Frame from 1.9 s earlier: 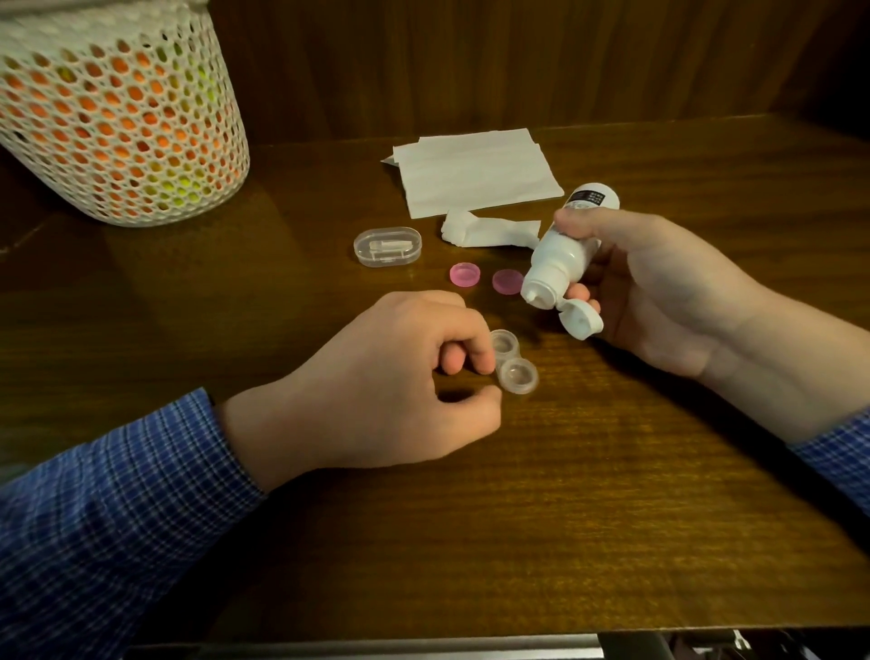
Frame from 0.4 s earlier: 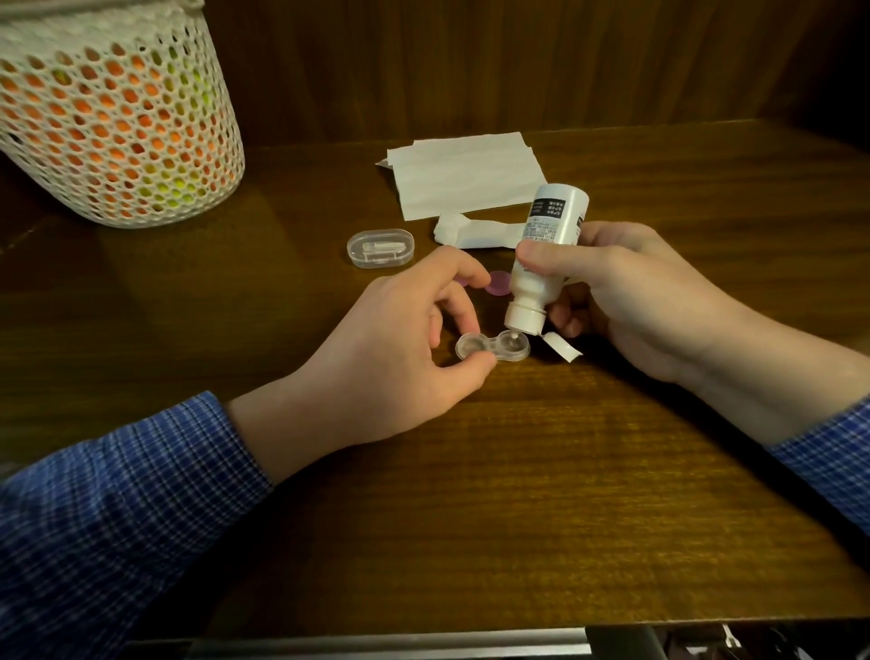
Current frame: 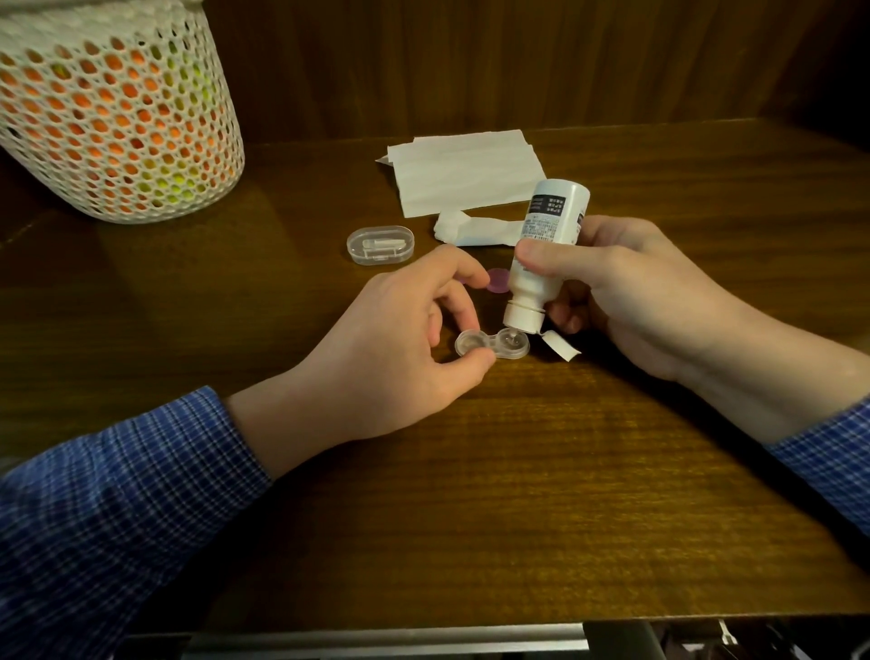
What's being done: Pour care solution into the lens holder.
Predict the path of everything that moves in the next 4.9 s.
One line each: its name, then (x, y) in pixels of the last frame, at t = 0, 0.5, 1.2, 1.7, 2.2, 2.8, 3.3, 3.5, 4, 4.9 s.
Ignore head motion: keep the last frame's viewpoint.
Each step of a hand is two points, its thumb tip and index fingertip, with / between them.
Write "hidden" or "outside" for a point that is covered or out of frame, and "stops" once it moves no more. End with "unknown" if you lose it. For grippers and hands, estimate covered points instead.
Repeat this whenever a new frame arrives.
white care solution bottle: (546, 253) (547, 254) (547, 252) (560, 240) (549, 252) (546, 252) (548, 252) (548, 251) (555, 247) (547, 250)
right hand: (515, 246)/(511, 249) (514, 248)/(510, 248) (514, 245)/(513, 245) (530, 224)/(526, 248) (515, 242)/(515, 250) (515, 243)/(514, 249) (515, 240)/(512, 246) (517, 240)/(514, 247) (524, 226)/(519, 248) (513, 238)/(515, 246)

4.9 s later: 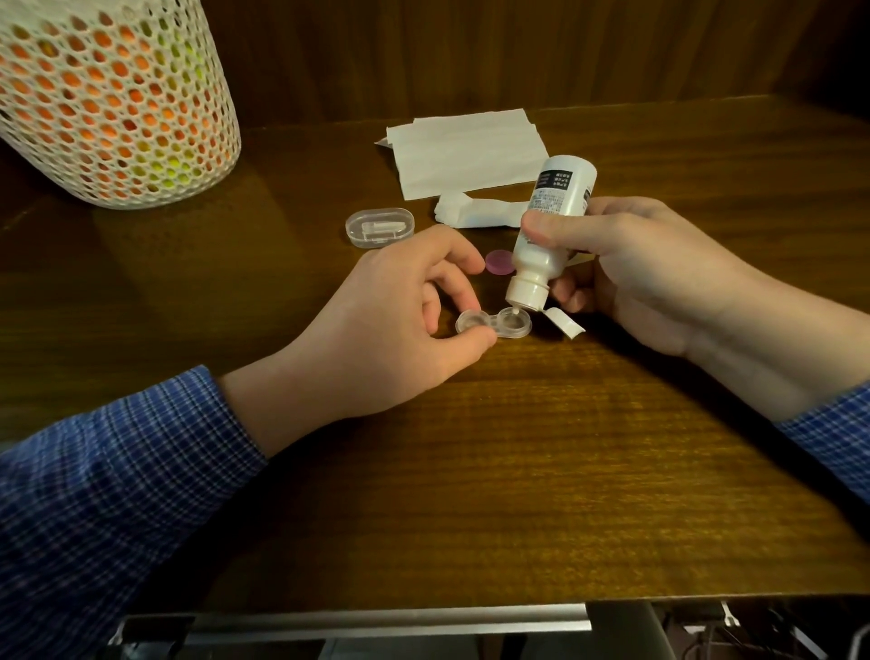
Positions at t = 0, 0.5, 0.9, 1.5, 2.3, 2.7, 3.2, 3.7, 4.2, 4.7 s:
white care solution bottle: (551, 229) (550, 229) (552, 229) (561, 223) (533, 207) (520, 221) (521, 220) (542, 201) (537, 196) (532, 178)
left hand: (496, 331)/(486, 265) (495, 334)/(486, 266) (495, 331)/(486, 264) (495, 334)/(487, 268) (502, 337)/(480, 256) (503, 335)/(473, 239) (503, 335)/(470, 232) (522, 344)/(477, 207) (529, 279)/(443, 141) (438, 186)/(410, 143)
right hand: (515, 216)/(517, 226) (517, 218)/(515, 224) (517, 215)/(517, 223) (530, 202)/(526, 223) (508, 196)/(503, 216) (495, 218)/(486, 215) (492, 214)/(485, 215) (532, 171)/(511, 192) (532, 174)/(490, 205) (545, 172)/(495, 185)

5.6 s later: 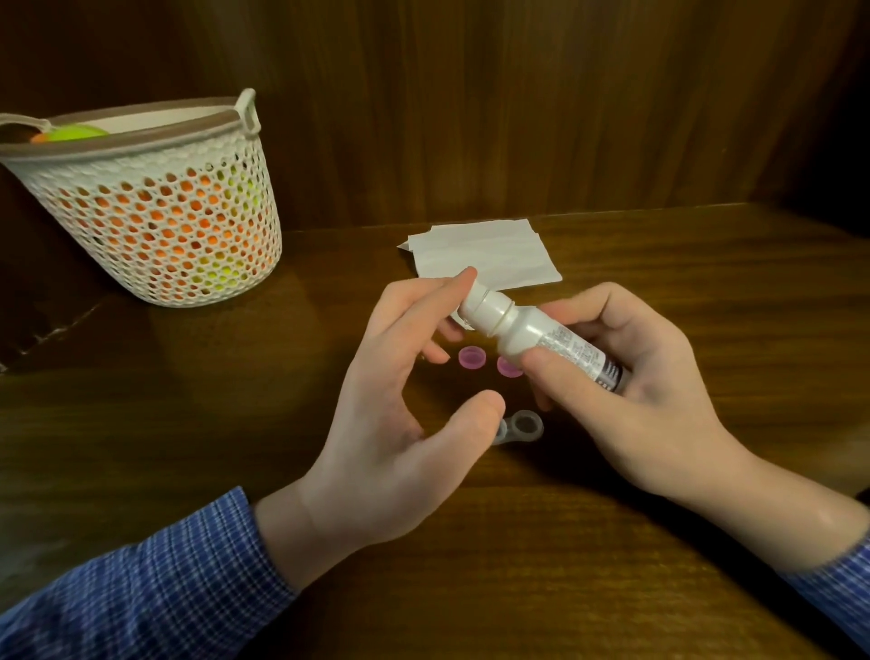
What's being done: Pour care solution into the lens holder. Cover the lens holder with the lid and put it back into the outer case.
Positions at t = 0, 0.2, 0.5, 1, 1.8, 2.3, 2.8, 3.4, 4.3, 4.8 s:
white care solution bottle: (544, 339) (547, 338) (541, 339) (671, 261) (726, 264) stops
round pink lid: (510, 366) (510, 366) (510, 366) (510, 366) (510, 366) (510, 366) (530, 367) (533, 388) (525, 421) (525, 420)
left hand: (495, 386)/(479, 272) (492, 388)/(484, 273) (495, 385)/(487, 263) (684, 266)/(701, 176) (693, 168)/(717, 98) (525, 466)/(517, 351) (519, 460)/(510, 354) (508, 445)/(497, 356) stops
right hand: (525, 357)/(529, 318) (531, 360)/(532, 322) (527, 338)/(518, 322) (640, 281)/(665, 240) (696, 296)/(772, 256) (501, 379)/(506, 327) (517, 379)/(493, 336) (536, 402)/(536, 388) (526, 444)/(515, 425) (528, 443)/(515, 426)

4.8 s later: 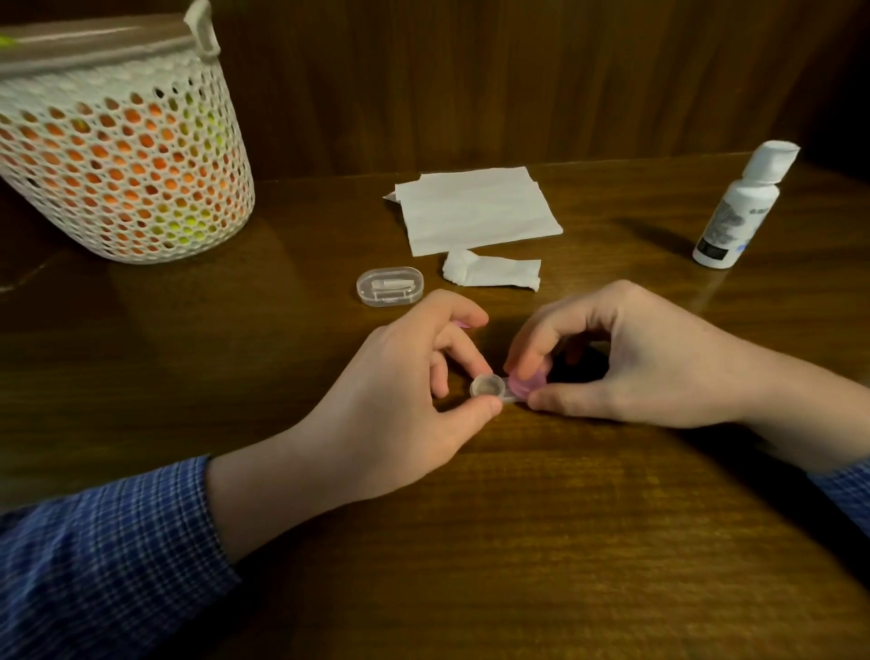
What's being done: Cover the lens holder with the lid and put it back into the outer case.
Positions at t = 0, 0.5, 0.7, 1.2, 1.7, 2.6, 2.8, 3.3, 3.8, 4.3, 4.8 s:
left hand: (508, 401)/(497, 312) (507, 400)/(496, 312) (506, 400)/(497, 314) (506, 397)/(496, 313) (507, 398)/(497, 316) (506, 397)/(496, 315) (505, 398)/(495, 315) (505, 396)/(494, 320) (505, 395)/(492, 335) stops
right hand: (530, 406)/(515, 387) (524, 405)/(511, 389) (531, 403)/(512, 392) (527, 409)/(514, 394) (535, 404)/(516, 394) (533, 409)/(516, 392) (524, 412)/(510, 391) (525, 412)/(507, 393) (505, 408)/(506, 402) (514, 409)/(514, 401) (519, 409)/(523, 401)

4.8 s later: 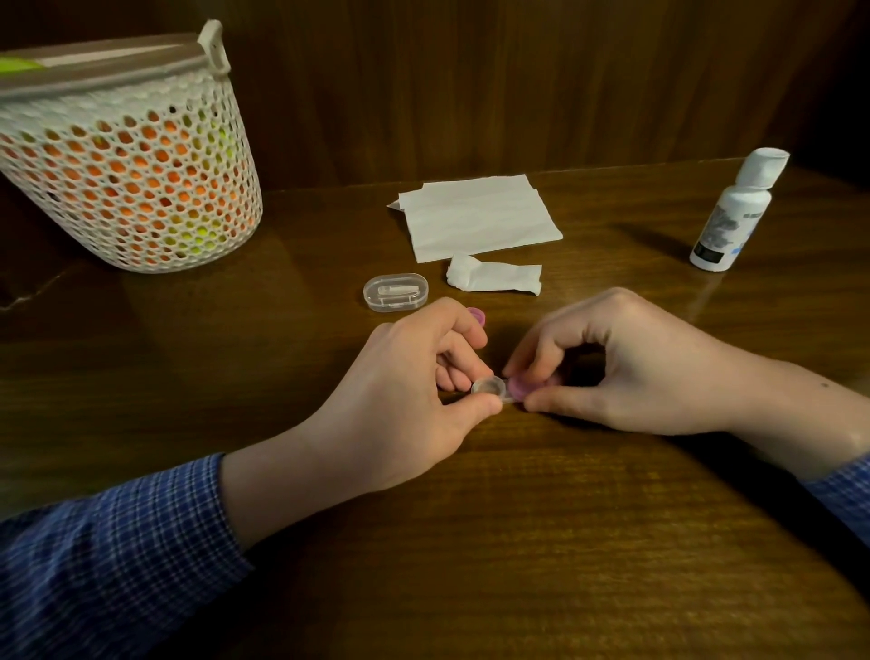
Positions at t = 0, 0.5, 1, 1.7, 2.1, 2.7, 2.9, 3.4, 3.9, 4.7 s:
clear two-well lens holder: (507, 391) (506, 389) (505, 388) (496, 384) (494, 390) (488, 386) stops
round pink lid: (525, 386) (523, 386) (522, 382) (497, 366) (479, 378) (470, 385) stops
round pink lid: (473, 317) (473, 317) (473, 317) (473, 317) (473, 317) (473, 317) (473, 317) (524, 328) (549, 340) (548, 315)
left hand: (508, 398)/(496, 339) (506, 398)/(495, 338) (509, 403)/(494, 325) (471, 400)/(485, 332) (492, 393)/(479, 336) (489, 397)/(488, 370) (488, 399)/(486, 375) (483, 397)/(486, 374) (475, 395)/(485, 383) (478, 397)/(484, 385)
right hand: (522, 409)/(526, 401) (524, 408)/(531, 404) (521, 405)/(525, 397) (527, 367)/(510, 359) (502, 432)/(481, 355) (500, 347)/(490, 301) (469, 328)/(464, 280) (509, 332)/(483, 314) (540, 328)/(528, 320) (544, 343)/(528, 333)

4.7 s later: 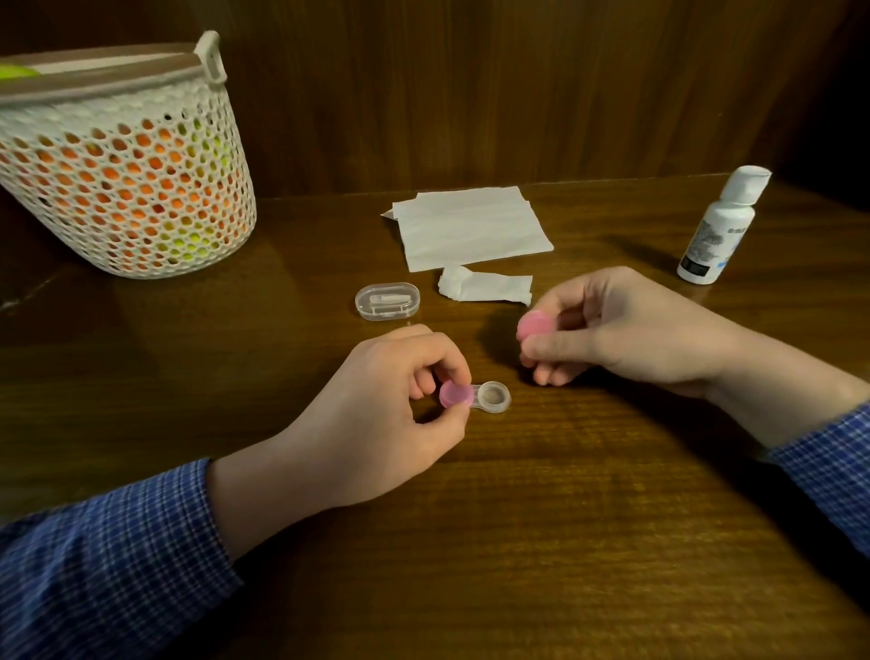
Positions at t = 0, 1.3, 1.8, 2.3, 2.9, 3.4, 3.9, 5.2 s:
round pink lid: (536, 327) (558, 321) (545, 312) (523, 345) (494, 388) stops
right hand: (533, 354)/(517, 344) (572, 339)/(518, 298) (540, 305)/(504, 316) (513, 352)/(501, 343) (481, 414)/(465, 385) (489, 407)/(465, 381) (501, 399)/(461, 357) (495, 403)/(462, 349)

